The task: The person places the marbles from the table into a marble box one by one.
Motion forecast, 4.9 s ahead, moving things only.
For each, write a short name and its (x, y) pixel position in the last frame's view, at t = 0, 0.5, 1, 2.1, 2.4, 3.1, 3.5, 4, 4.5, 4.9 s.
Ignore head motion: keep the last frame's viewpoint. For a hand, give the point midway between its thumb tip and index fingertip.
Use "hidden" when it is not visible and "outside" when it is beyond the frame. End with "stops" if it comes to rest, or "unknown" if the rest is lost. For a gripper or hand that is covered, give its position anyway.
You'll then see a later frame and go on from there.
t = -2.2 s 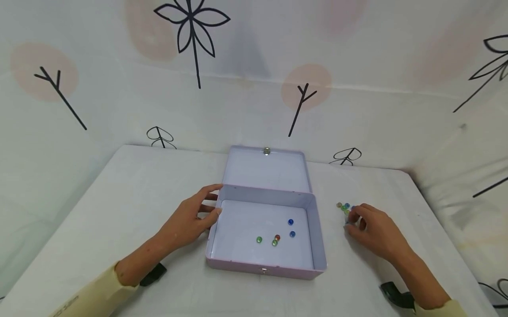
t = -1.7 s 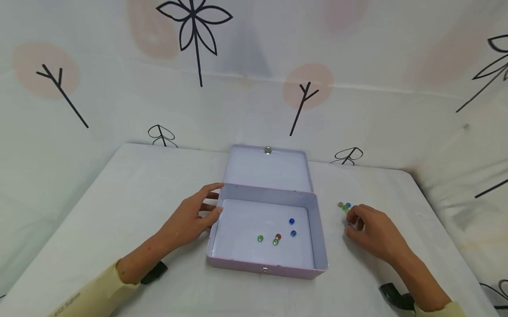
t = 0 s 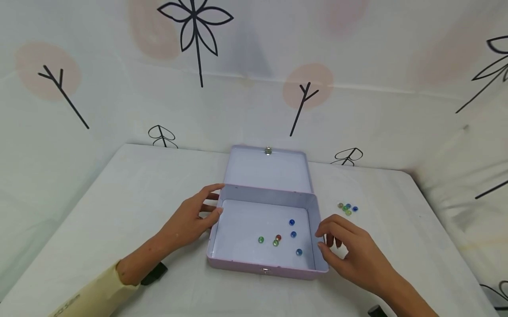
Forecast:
yellow-green glass marble: (348, 212) (348, 212) (348, 212) (348, 212) (348, 212) hidden hidden (344, 223) (336, 227) (328, 235)
right hand: (326, 245) (330, 240) (341, 229) (357, 217) (357, 219) (357, 228) (357, 228) (353, 227) (343, 231) (335, 240)

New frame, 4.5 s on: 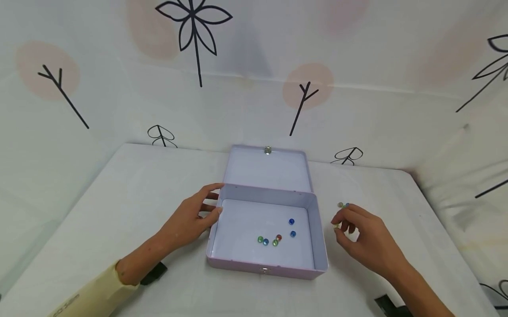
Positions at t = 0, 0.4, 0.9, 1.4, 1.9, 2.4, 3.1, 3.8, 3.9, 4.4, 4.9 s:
yellow-green glass marble: (336, 226) (328, 235) (321, 241) (310, 248) stops
green glass marble: (344, 206) (344, 206) (344, 206) (344, 206) (344, 206) (344, 206) (344, 206) (344, 206) (344, 208) (346, 218) (346, 223)
right hand: (343, 231) (334, 239) (329, 246) (329, 244) (335, 235) (345, 222) (354, 215) (355, 217) (354, 217) (355, 224) (355, 227)

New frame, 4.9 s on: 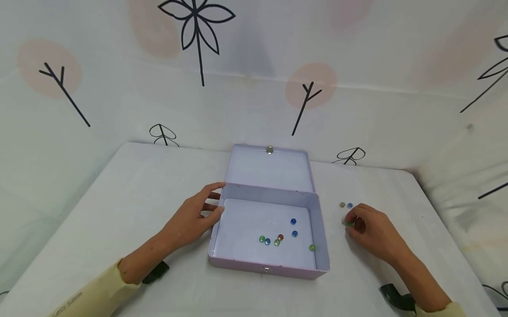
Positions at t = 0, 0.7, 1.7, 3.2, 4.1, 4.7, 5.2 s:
green glass marble: (348, 224) (339, 226) (321, 238) (308, 232) stops
dark blue glass marble: (357, 208) (357, 208) (357, 208) (357, 208) (357, 208) (356, 211) (359, 219)
right hand: (357, 227) (345, 230) (330, 245) (359, 218) (368, 213) (368, 217) (367, 223)

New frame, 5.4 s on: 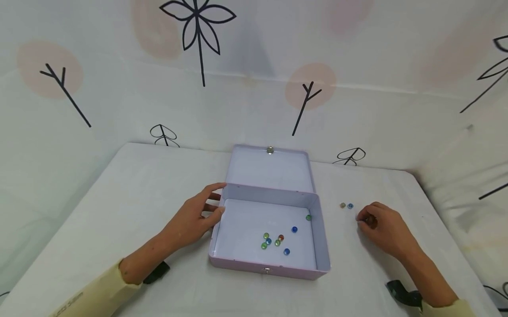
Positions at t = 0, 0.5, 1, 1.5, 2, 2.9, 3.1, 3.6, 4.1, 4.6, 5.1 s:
dark blue glass marble: (360, 220) (355, 219) (339, 226) (327, 235) (299, 255) stops
right hand: (368, 224) (362, 222) (346, 230) (333, 241) (331, 242) (352, 216) (356, 210) (362, 205) (363, 207) (361, 213) (361, 220)

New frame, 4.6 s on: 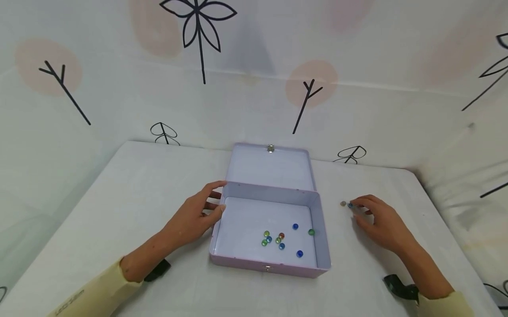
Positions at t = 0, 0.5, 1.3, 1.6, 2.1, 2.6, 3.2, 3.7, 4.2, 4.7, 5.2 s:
light blue glass marble: (351, 205) (353, 214) (343, 217) (335, 224) (322, 233) (286, 240) stops
right hand: (361, 212) (362, 218) (351, 221) (344, 229) (328, 238) (327, 239) (340, 220) (350, 209) (352, 209) (353, 212) (356, 217)

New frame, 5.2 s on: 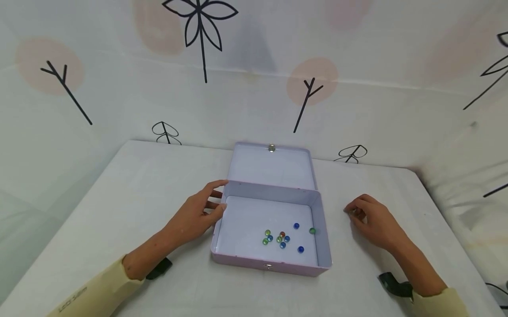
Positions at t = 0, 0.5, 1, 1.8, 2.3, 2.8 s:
pale amber glass marble: (348, 211) (349, 212) (346, 212) (328, 224) (323, 228) (308, 244)
right hand: (357, 216) (357, 216) (352, 215) (335, 228) (330, 234) (333, 231)

